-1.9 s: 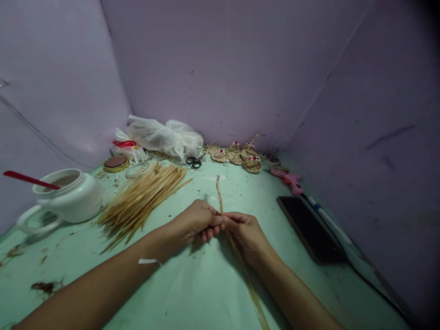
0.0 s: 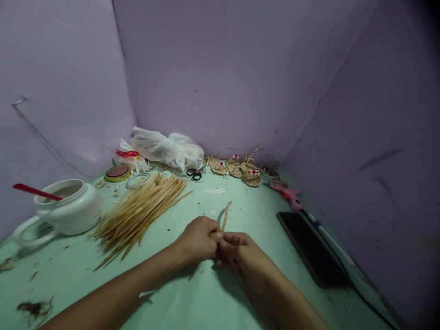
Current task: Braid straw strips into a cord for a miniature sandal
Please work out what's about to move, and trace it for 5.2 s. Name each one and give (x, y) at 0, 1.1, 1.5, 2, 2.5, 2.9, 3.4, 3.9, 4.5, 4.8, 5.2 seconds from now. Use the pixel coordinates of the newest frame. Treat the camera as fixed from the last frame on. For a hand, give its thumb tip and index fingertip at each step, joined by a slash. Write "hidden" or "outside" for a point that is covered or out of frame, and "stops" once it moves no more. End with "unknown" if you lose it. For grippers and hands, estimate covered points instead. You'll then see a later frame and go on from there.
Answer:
braided straw cord: (224, 225) (224, 221) (225, 225) (207, 232) (198, 242) (212, 221) (214, 226) (217, 227) (217, 220) (220, 221) (228, 220)
left hand: (219, 238)/(218, 247) (218, 241)/(216, 243) (227, 263)/(230, 258) (204, 201)/(203, 206) (197, 203)/(198, 204) (199, 194)/(200, 196) (215, 240)/(215, 249) (213, 240)/(214, 247) (207, 234)/(212, 238) (211, 233)/(213, 239) (223, 248)/(212, 257)
right hand: (214, 240)/(217, 249) (222, 235)/(222, 238) (222, 233)/(226, 237) (207, 246)/(209, 251) (196, 258)/(202, 268) (212, 237)/(214, 244) (212, 239)/(212, 242) (217, 239)/(214, 235) (211, 261)/(202, 252) (226, 225)/(222, 239) (221, 225)/(226, 232)

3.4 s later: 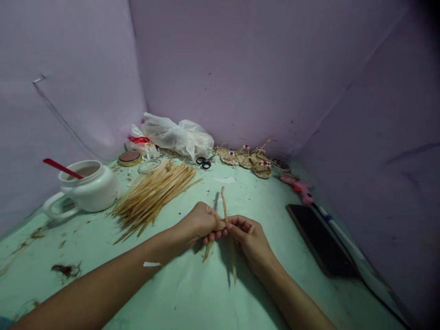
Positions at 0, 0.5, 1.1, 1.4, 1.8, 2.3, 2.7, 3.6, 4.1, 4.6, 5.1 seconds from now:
braided straw cord: (225, 213) (227, 214) (228, 207) (230, 208) (239, 207) (230, 212) (228, 209) (230, 212) (232, 212) (230, 212) (224, 213)
left hand: (226, 226)/(226, 233) (223, 225)/(224, 232) (217, 220)/(222, 224) (221, 219)/(223, 224) (234, 233)/(223, 240) (225, 220)/(225, 229) (224, 218)/(223, 228) (227, 220)/(226, 229) (222, 222)/(219, 226) (224, 246)/(231, 238) (224, 224)/(227, 223)
right hand: (223, 223)/(223, 227) (228, 224)/(224, 221) (221, 243)/(213, 236) (237, 212)/(232, 225) (232, 211)/(237, 218) (222, 229)/(221, 227) (224, 222)/(219, 226) (227, 222)/(224, 226) (227, 221)/(229, 229) (230, 223)/(230, 226) (225, 225)/(228, 233)

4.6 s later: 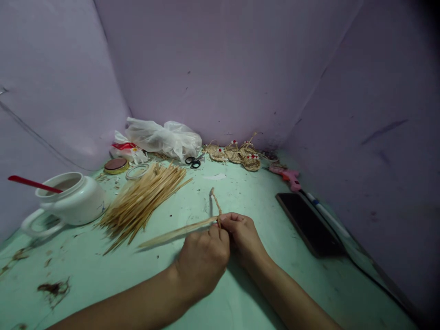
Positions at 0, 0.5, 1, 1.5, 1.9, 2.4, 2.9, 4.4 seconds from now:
braided straw cord: (219, 208) (213, 211) (207, 212) (213, 211) (214, 210) (229, 224) (239, 236) (218, 207)
left hand: (215, 243)/(222, 234) (213, 221)/(217, 220) (210, 232)/(208, 234) (210, 228)/(213, 233) (211, 224)/(210, 226) (222, 240)/(220, 247) (238, 265)/(225, 269) (208, 225)/(209, 231)
right hand: (219, 219)/(220, 222) (215, 221)/(218, 230) (216, 227)/(213, 233) (220, 227)/(219, 234) (214, 235)/(210, 237) (234, 202)/(228, 207) (236, 198)/(235, 211) (219, 215)/(218, 222)

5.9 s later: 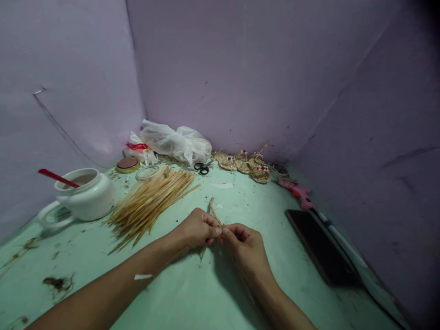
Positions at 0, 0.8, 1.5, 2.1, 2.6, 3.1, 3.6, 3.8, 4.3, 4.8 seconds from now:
braided straw cord: (216, 218) (215, 216) (223, 218) (227, 218) (227, 216) (227, 217) (225, 216) (223, 216) stops
single straw strip: (181, 195) (181, 195) (181, 195) (181, 195) (180, 198) (189, 243) (188, 251) (187, 251) (206, 284) (233, 293)
right hand: (222, 229)/(220, 237) (220, 241)/(215, 248) (225, 228)/(220, 230) (226, 231)/(228, 236) (227, 228)/(229, 234) (226, 229)/(228, 235) (226, 231)/(227, 235) (224, 230)/(225, 232) (225, 229)/(224, 231) (222, 234)/(224, 235)

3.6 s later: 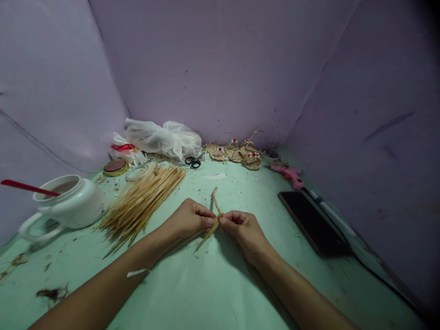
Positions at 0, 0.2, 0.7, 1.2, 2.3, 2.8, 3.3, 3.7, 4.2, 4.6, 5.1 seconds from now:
single straw strip: (183, 245) (181, 245) (203, 274) (230, 278) (245, 272) hidden hidden hidden hidden hidden hidden
right hand: (219, 220)/(220, 224) (217, 220)/(218, 222) (218, 219)/(218, 221) (214, 224)/(217, 225) (219, 220)/(222, 220) (220, 226)/(218, 230) (217, 232)/(213, 236) (217, 239)/(206, 226) (213, 233)/(210, 228) (217, 226)/(218, 236) (217, 225)/(218, 231)

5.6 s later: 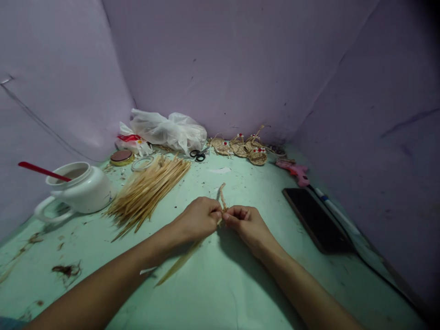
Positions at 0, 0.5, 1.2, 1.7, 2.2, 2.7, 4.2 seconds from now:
left hand: (219, 216)/(216, 225) (220, 234)/(224, 226) (219, 210)/(224, 219) (229, 216)/(223, 222) (225, 220)/(224, 225) (218, 218)/(217, 222) (222, 215)/(222, 220)

